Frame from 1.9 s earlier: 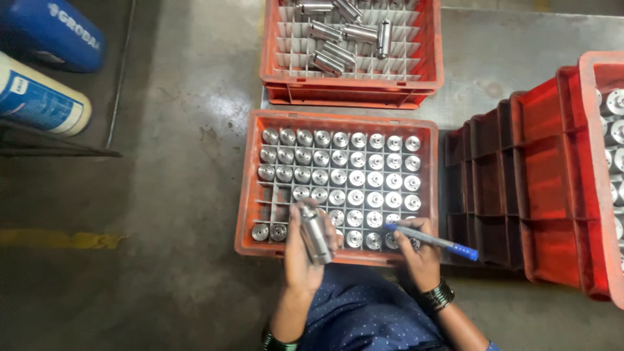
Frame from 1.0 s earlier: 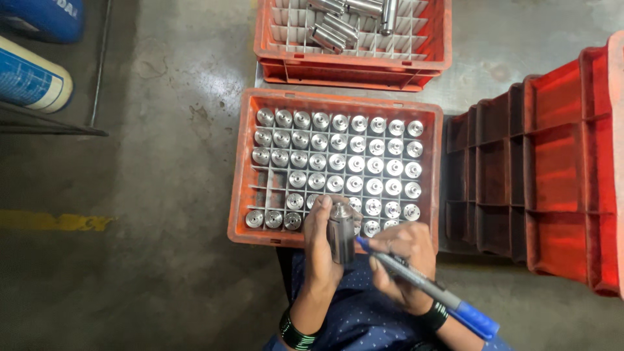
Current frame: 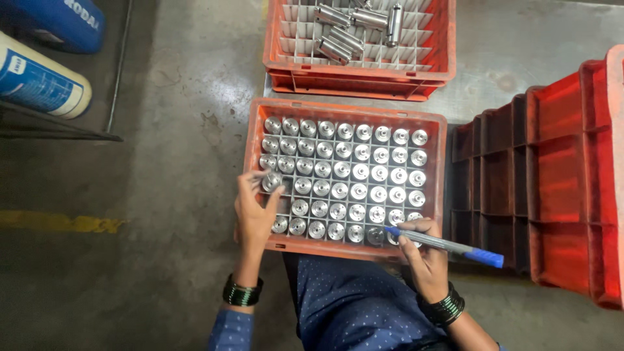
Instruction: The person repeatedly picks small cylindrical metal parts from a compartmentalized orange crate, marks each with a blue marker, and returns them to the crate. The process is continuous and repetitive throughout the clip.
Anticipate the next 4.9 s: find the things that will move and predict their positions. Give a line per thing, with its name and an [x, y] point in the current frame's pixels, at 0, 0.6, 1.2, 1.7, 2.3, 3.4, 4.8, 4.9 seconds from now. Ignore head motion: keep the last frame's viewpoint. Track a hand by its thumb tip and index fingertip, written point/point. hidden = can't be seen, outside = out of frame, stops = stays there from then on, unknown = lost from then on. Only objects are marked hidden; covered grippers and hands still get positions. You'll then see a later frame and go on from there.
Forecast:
blue permanent marker: [444, 246] [428, 235] [426, 232] [422, 272] [415, 251] [420, 248] [406, 298] [413, 294]
cylindrical metal part: [272, 182] [284, 184] stops
cylindrical metal part: [300, 208] [301, 207] [290, 226] [340, 228] [342, 103] [336, 64] stops
cylindrical metal part: [319, 209] [319, 209] [319, 209] hidden hidden [311, 203] [342, 232] [343, 233]
left hand: [281, 185]/[261, 171] [312, 214]/[302, 187] [277, 206]/[298, 179] [327, 204]/[340, 204] [317, 74]/[336, 75] [314, 207]/[301, 189] [327, 202]/[342, 205] [324, 200]/[341, 204]
right hand: [401, 234]/[403, 225] [389, 221]/[390, 212] [388, 220]/[389, 214] [373, 247]/[381, 235] [384, 230]/[391, 221] [385, 227]/[391, 219] [366, 262]/[371, 253] [369, 258]/[375, 251]

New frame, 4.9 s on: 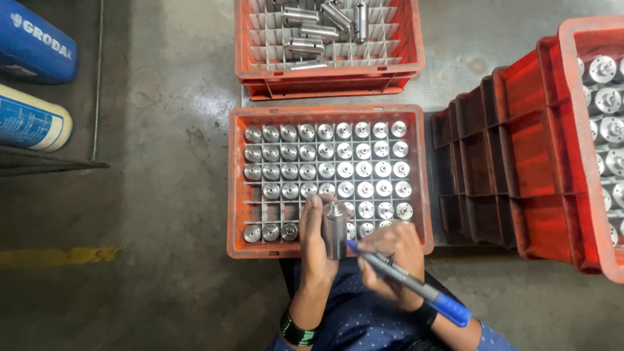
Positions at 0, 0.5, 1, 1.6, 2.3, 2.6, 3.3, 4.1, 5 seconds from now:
blue permanent marker: [409, 282] [391, 247] [338, 212] [401, 263] [406, 274] [406, 279] [395, 220] [386, 209] [401, 271]
cylindrical metal part: [335, 230] [265, 195] [255, 190] stops
cylindrical metal part: [328, 210] [328, 210] [329, 208] [331, 223] [338, 231] [339, 229] [257, 219] [249, 205] [249, 205]
cylindrical metal part: [348, 209] [348, 209] [348, 209] [348, 209] [348, 209] [348, 209] [348, 209] [341, 202] [337, 228]
left hand: [313, 200]/[331, 203] [276, 197]/[255, 185] [270, 192]/[260, 173] [313, 197]/[336, 197] [324, 206]/[339, 204] [325, 202]/[335, 203] [271, 222]/[258, 211] [297, 210]/[299, 199] [319, 201]/[337, 200]
right hand: [363, 252]/[367, 245] [356, 227]/[360, 213] [318, 217]/[320, 188] [363, 261]/[369, 229] [362, 246]/[368, 239] [365, 255]/[367, 245] [365, 208]/[364, 196] [348, 213]/[365, 194] [360, 249]/[362, 238]

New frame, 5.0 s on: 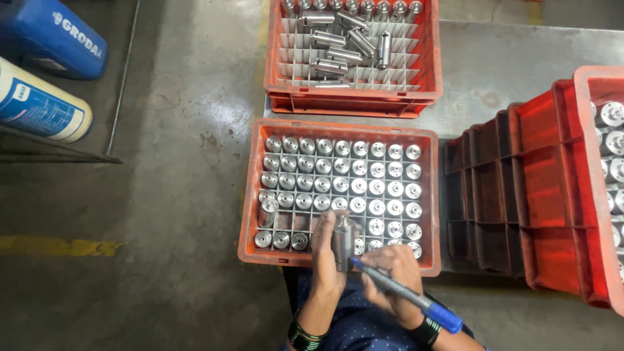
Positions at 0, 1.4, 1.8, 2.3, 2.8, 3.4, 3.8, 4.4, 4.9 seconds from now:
blue permanent marker: [406, 292] [444, 250] [442, 248] [426, 253] [427, 249] [397, 242] [387, 233] [421, 264] [417, 278]
cylindrical metal part: [344, 244] [357, 244] [283, 229] [320, 260] [339, 283] [290, 224] [283, 219] stops
cylindrical metal part: [376, 226] [376, 226] [376, 226] [376, 226] [376, 226] [375, 226] [374, 224] [349, 227] [354, 234]
left hand: [328, 216]/[345, 216] [359, 249]/[355, 216] [288, 230]/[283, 217] [316, 266]/[309, 232] [318, 287]/[325, 248] [292, 233]/[291, 220] [289, 226]/[285, 216] [331, 201]/[349, 205] [348, 215]/[349, 209]
right hand: [365, 266]/[369, 256] [402, 236]/[408, 224] [402, 234]/[405, 223] [390, 239]/[394, 226] [392, 236]/[396, 222] [377, 233]/[385, 216] [361, 235]/[372, 208] [390, 244]/[398, 222] [375, 251]/[384, 242]

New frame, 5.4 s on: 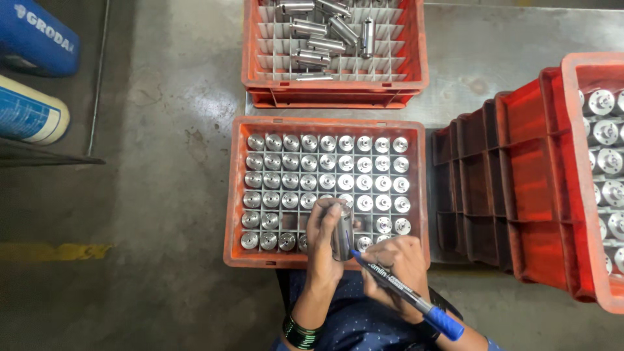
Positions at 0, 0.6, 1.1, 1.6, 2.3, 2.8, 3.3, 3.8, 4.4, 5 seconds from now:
blue permanent marker: [407, 293] [424, 259] [391, 231] [415, 280] [408, 305] [414, 296] [427, 269] [410, 237] [418, 280] [440, 284]
cylindrical metal part: [342, 234] [299, 221] [290, 220] stops
cylindrical metal part: [384, 224] [384, 224] [383, 225] [349, 233] [339, 248] [343, 245] [317, 221] [308, 221] stops
cylindrical metal part: [403, 226] [403, 226] [403, 226] [403, 226] [403, 226] [403, 226] [401, 225] [400, 224] [356, 226] [350, 234]
left hand: [334, 206]/[341, 204] [308, 225]/[290, 215] [303, 225]/[293, 213] [327, 202]/[359, 209] [331, 224]/[346, 218] [322, 215]/[341, 216] [324, 229]/[309, 217] [304, 227]/[307, 219] [339, 196]/[365, 201] [327, 202]/[359, 205]
right hand: [365, 259]/[371, 251] [393, 232]/[398, 218] [370, 226]/[378, 200] [376, 269]/[390, 244] [360, 271]/[367, 260] [367, 267]/[372, 256] [398, 239]/[400, 225] [393, 228]/[397, 206] [377, 265]/[402, 242] [387, 262]/[398, 252]

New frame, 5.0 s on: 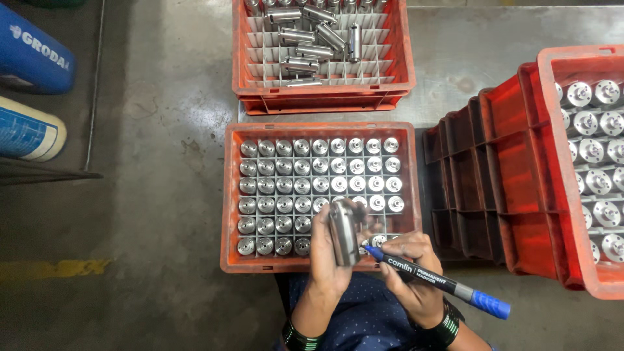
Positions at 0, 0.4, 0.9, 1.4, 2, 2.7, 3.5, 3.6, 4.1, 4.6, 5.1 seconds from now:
blue permanent marker: [436, 280] [446, 263] [413, 295] [422, 285] [408, 252] [366, 249] [433, 271] [435, 272] [409, 289] [409, 304] [418, 286]
cylindrical metal part: [344, 234] [347, 233] [345, 238] [346, 238] [314, 231] [319, 223] stops
cylindrical metal part: [341, 245] [341, 245] [341, 245] [341, 245] [341, 245] [343, 239] [335, 241] [333, 241] [342, 248] [344, 247] [344, 220]
left hand: [321, 204]/[353, 206] [338, 210]/[340, 205] [338, 215]/[337, 210] [325, 211]/[341, 210] [322, 238]/[307, 220] [301, 221]/[300, 210] [334, 227]/[329, 207] [334, 219]/[336, 209] [338, 224]/[339, 219] [335, 219]/[339, 218] [357, 224]/[340, 214]
right hand: [383, 261]/[393, 250] [393, 254]/[401, 241] [366, 263]/[375, 256] [371, 256]/[380, 248] [374, 233]/[376, 219] [335, 264]/[345, 228] [389, 260]/[392, 242] [390, 262]/[392, 245] [364, 262]/[370, 252] [367, 274]/[371, 263] [382, 256]/[393, 243]

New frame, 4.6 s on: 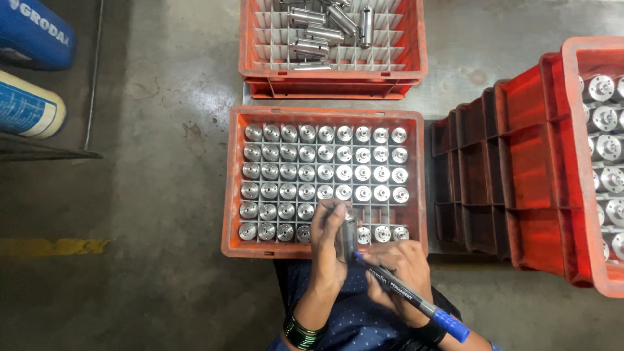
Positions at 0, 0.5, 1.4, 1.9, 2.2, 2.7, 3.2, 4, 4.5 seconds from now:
blue permanent marker: [410, 295] [419, 278] [407, 250] [422, 277] [425, 285] [422, 285] [422, 281] [387, 242] [424, 281]
cylindrical metal part: [346, 237] [347, 210] hidden hidden hidden hidden hidden hidden [341, 213]
cylindrical metal part: [364, 234] [364, 234] [359, 222] [345, 233] [348, 234] [348, 238] [353, 239] [364, 218] hidden
cylindrical metal part: [382, 233] [382, 233] [382, 233] [382, 233] [382, 233] [382, 233] [382, 233] [378, 238] [366, 229]
left hand: [339, 208]/[343, 208] [360, 214]/[344, 204] [311, 208]/[326, 202] [325, 210]/[350, 211] [338, 211]/[347, 210] [331, 209]/[347, 211] [338, 209]/[350, 214] [369, 227]/[368, 207] [336, 202]/[362, 208]
right hand: [369, 264]/[374, 254] [385, 248]/[397, 235] [363, 245]/[389, 221] [386, 250]/[398, 229] [376, 261]/[385, 250] [373, 254]/[382, 245] [374, 256]/[384, 248] [373, 238]/[375, 207] [385, 263]/[408, 244]

